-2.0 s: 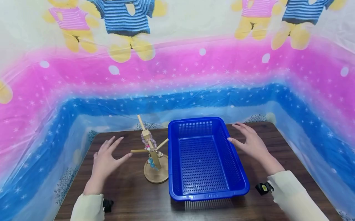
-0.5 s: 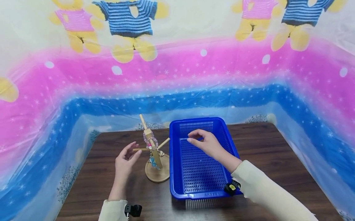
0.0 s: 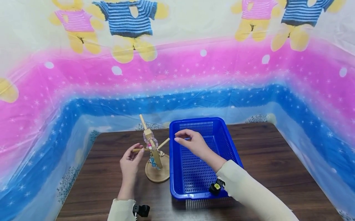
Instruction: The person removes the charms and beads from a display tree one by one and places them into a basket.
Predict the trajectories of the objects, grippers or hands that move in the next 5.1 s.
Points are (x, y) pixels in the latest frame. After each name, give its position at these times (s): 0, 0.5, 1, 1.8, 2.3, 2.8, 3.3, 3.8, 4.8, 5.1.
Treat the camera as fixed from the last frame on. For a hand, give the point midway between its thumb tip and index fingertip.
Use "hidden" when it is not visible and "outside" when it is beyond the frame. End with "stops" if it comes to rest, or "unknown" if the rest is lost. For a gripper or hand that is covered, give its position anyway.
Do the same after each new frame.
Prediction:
right hand: (172, 136) (163, 136) (156, 136) (153, 137) (152, 138) (151, 138) (151, 138) (152, 139) (153, 141) (153, 142)

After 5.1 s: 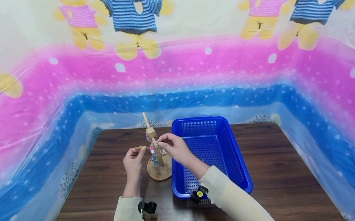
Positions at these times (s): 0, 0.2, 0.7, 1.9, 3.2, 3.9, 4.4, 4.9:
pink beaded bracelet with charms: (156, 147) (156, 148) (157, 150) (177, 152) (186, 152) (186, 156) (190, 154) (192, 155)
right hand: (156, 141) (156, 141) (157, 142) (173, 144) (182, 145) (182, 149) (186, 146) (190, 147)

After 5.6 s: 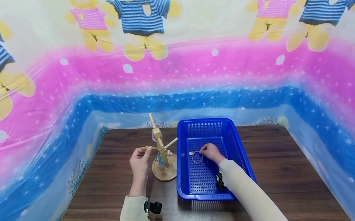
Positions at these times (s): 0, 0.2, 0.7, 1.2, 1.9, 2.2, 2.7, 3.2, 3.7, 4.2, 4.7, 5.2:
right hand: (197, 150) (197, 150) (197, 151) (197, 152) (195, 151) (192, 142) (180, 134) (174, 136) (173, 137) (173, 137) (174, 143) (173, 152)

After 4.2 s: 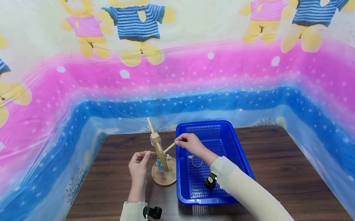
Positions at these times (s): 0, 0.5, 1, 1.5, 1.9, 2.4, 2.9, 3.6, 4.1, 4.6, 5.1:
left hand: (146, 151) (146, 149) (149, 145) (154, 142) (155, 142) (156, 142) (156, 141) (139, 140) stops
right hand: (172, 141) (173, 147) (172, 156) (163, 166) (160, 167) (158, 167) stops

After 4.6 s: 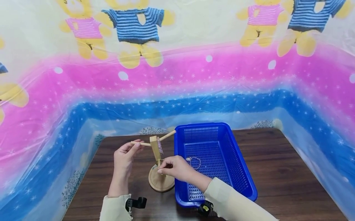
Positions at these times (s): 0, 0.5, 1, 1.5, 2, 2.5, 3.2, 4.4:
key ring with pink and cream charm: hidden hidden (162, 168) (162, 168) (161, 169) (160, 170) (159, 172) (159, 175)
right hand: (157, 169) (156, 167) (161, 157) (160, 159) (159, 159) (159, 161) (159, 162) (159, 166)

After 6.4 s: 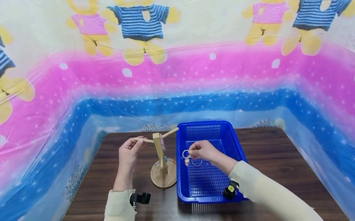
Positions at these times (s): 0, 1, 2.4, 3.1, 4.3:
key ring with pink and cream charm: (187, 159) (197, 161) (203, 158) (202, 159) (200, 160)
right hand: (185, 150) (195, 153) (203, 151) (202, 152) (200, 146)

